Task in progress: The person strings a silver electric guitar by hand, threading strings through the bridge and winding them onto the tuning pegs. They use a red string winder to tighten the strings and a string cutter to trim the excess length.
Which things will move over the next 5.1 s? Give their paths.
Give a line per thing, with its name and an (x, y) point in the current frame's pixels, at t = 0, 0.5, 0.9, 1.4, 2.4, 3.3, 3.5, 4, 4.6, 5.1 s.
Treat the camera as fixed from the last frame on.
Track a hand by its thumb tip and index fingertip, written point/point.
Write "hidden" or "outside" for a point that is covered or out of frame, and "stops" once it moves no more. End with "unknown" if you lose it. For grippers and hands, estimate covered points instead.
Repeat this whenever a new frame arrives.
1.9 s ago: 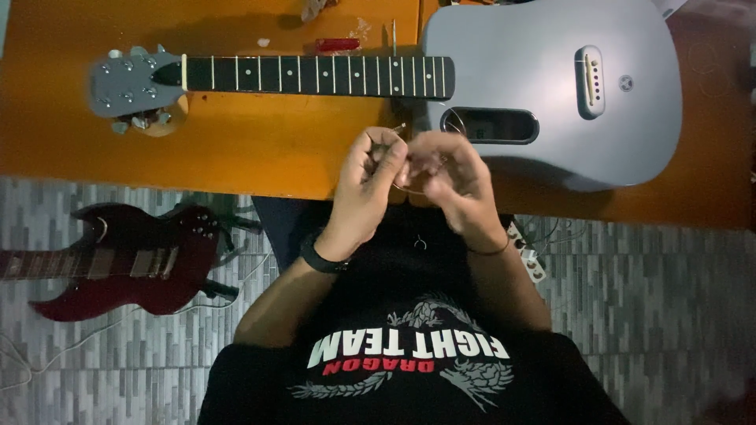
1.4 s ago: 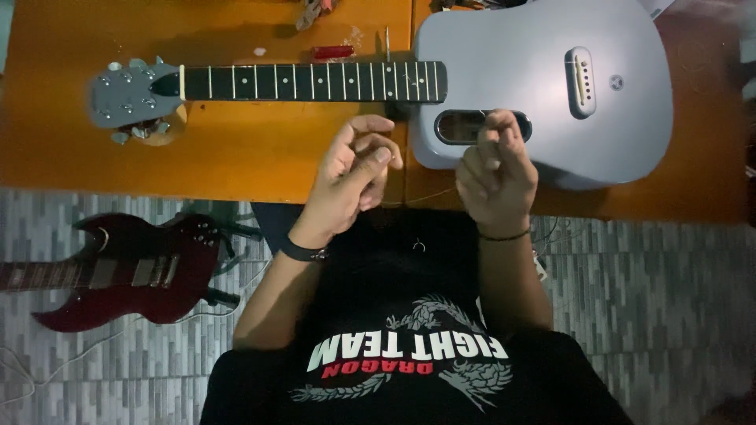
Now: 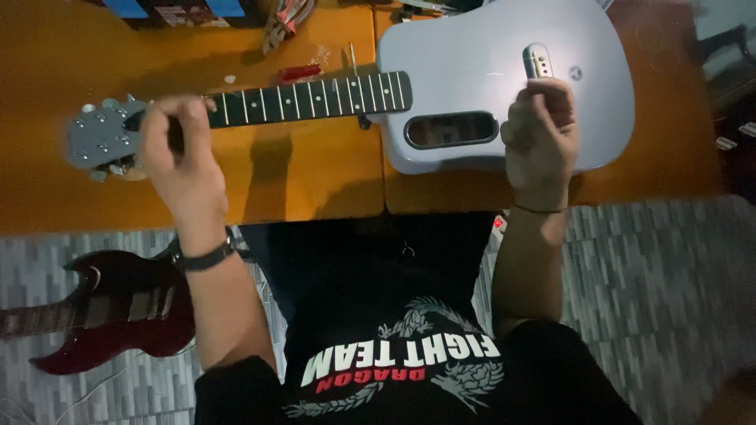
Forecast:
thin metal guitar string: (360, 85) (312, 1) (323, 15) (299, 26) (356, 27) (546, 37) (560, 40) (559, 40) (558, 44) (550, 36)
left hand: (190, 105)/(204, 103) outside/(250, 2) (330, 25)/(319, 1) (306, 30)/(304, 50) (357, 50)/(360, 38) (534, 28)/(524, 35) (547, 27)/(541, 34) (546, 21)/(543, 26) (544, 39)/(540, 44) (533, 42)/(529, 48)
right hand: (540, 99)/(542, 85) (362, 3)/(359, 1) (324, 18)/(316, 8) outside outside (576, 64)/(588, 59) (579, 59)/(589, 56) (570, 63)/(582, 59) (573, 63)/(582, 57) (559, 50)/(565, 45)

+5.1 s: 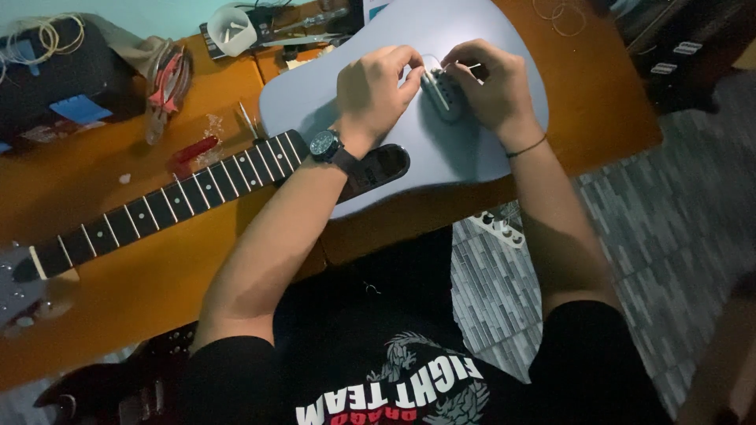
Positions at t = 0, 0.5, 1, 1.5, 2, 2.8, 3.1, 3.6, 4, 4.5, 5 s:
thin metal guitar string: (432, 57) (436, 60) (433, 59) (432, 57) (430, 57) (431, 61) (432, 61) (432, 64) (431, 66) (427, 62) (415, 71)
white bridge pin: (474, 66) (471, 68) (463, 66) (455, 63) (450, 62) (443, 74) (443, 71) (436, 70) stops
left hand: (416, 67)/(415, 73) (424, 62)/(424, 67) (424, 65)/(421, 68) (422, 64)/(421, 70) (421, 64)/(419, 70) (422, 64)/(420, 70) (421, 63)/(419, 69) (429, 63)/(425, 67) (431, 67)/(423, 70) (425, 62)/(418, 67) (401, 68)/(392, 78)
right hand: (447, 67)/(450, 62) (460, 71)/(449, 69) (454, 68)/(447, 68) (453, 68)/(442, 54) (457, 64)/(459, 59) (447, 73)/(468, 48) (450, 73)/(459, 53) (447, 67)/(445, 70) (445, 71)/(439, 73) (449, 75)/(438, 76) (439, 76)/(443, 85)

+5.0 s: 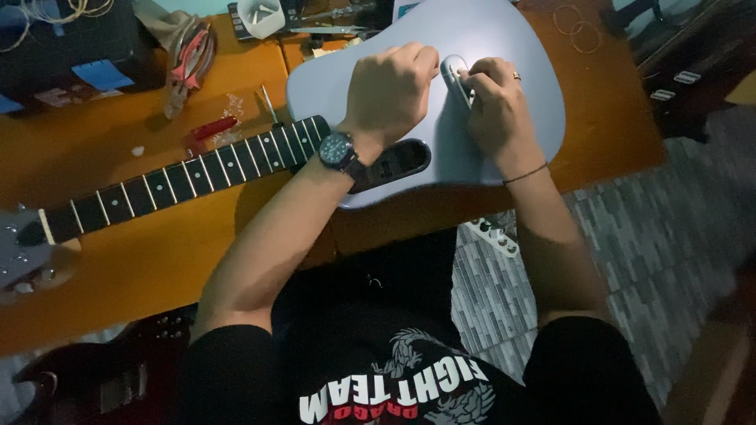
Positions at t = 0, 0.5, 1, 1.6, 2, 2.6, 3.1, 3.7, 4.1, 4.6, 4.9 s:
thin metal guitar string: (446, 68) (347, 66) (9, 159) outside outside outside outside outside outside outside outside
left hand: (433, 65)/(424, 74) (260, 52)/(247, 48) outside outside outside outside outside outside outside outside outside
right hand: (465, 78)/(468, 87) (424, 76)/(421, 85) (145, 121)/(141, 121) (10, 233)/(14, 235) outside/(10, 239) outside outside outside outside outside outside

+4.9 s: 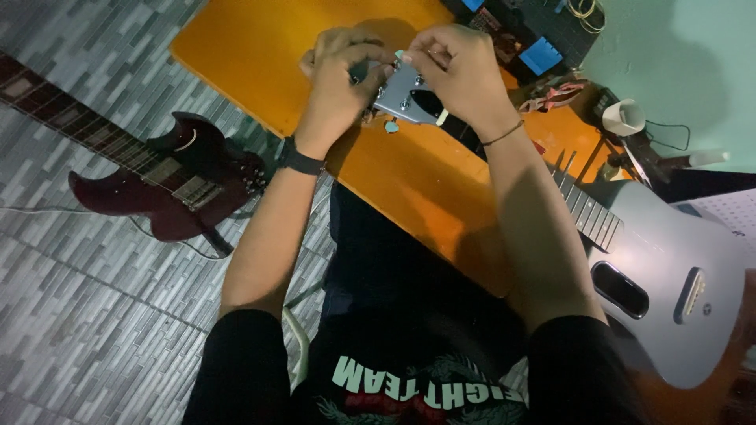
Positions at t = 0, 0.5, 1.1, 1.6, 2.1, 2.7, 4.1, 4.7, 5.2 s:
left hand: (392, 68)/(392, 61) (388, 53)/(387, 61) (373, 59)/(378, 50) (389, 42)/(386, 37) (369, 60)/(377, 40) (372, 62)/(377, 46) (383, 44)/(370, 69) (378, 58)/(390, 44) (375, 61)/(390, 39)
right hand: (405, 51)/(415, 61) (398, 61)/(404, 64) (404, 71)/(403, 75) (402, 65)/(399, 64) (401, 72)/(400, 70) (399, 70)/(399, 70) (403, 60)/(415, 81) (400, 69)/(417, 79) (397, 63)/(398, 62)

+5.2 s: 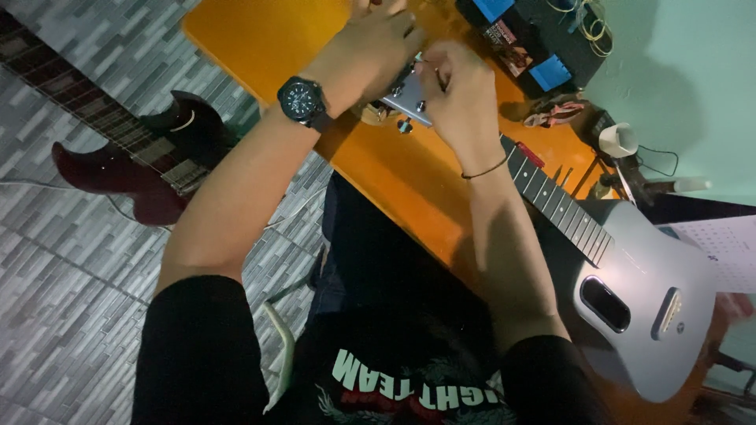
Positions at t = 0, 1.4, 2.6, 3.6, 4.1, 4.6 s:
left hand: (395, 62)/(412, 41) (410, 47)/(407, 53) (406, 65)/(410, 47) (414, 55)/(400, 61) (413, 50)/(406, 54) (411, 59)/(409, 54)
right hand: (422, 65)/(423, 64) (424, 69)/(426, 73) (425, 76)/(419, 78) (430, 74)/(424, 70) (435, 72)/(429, 73) (451, 79)/(428, 78)

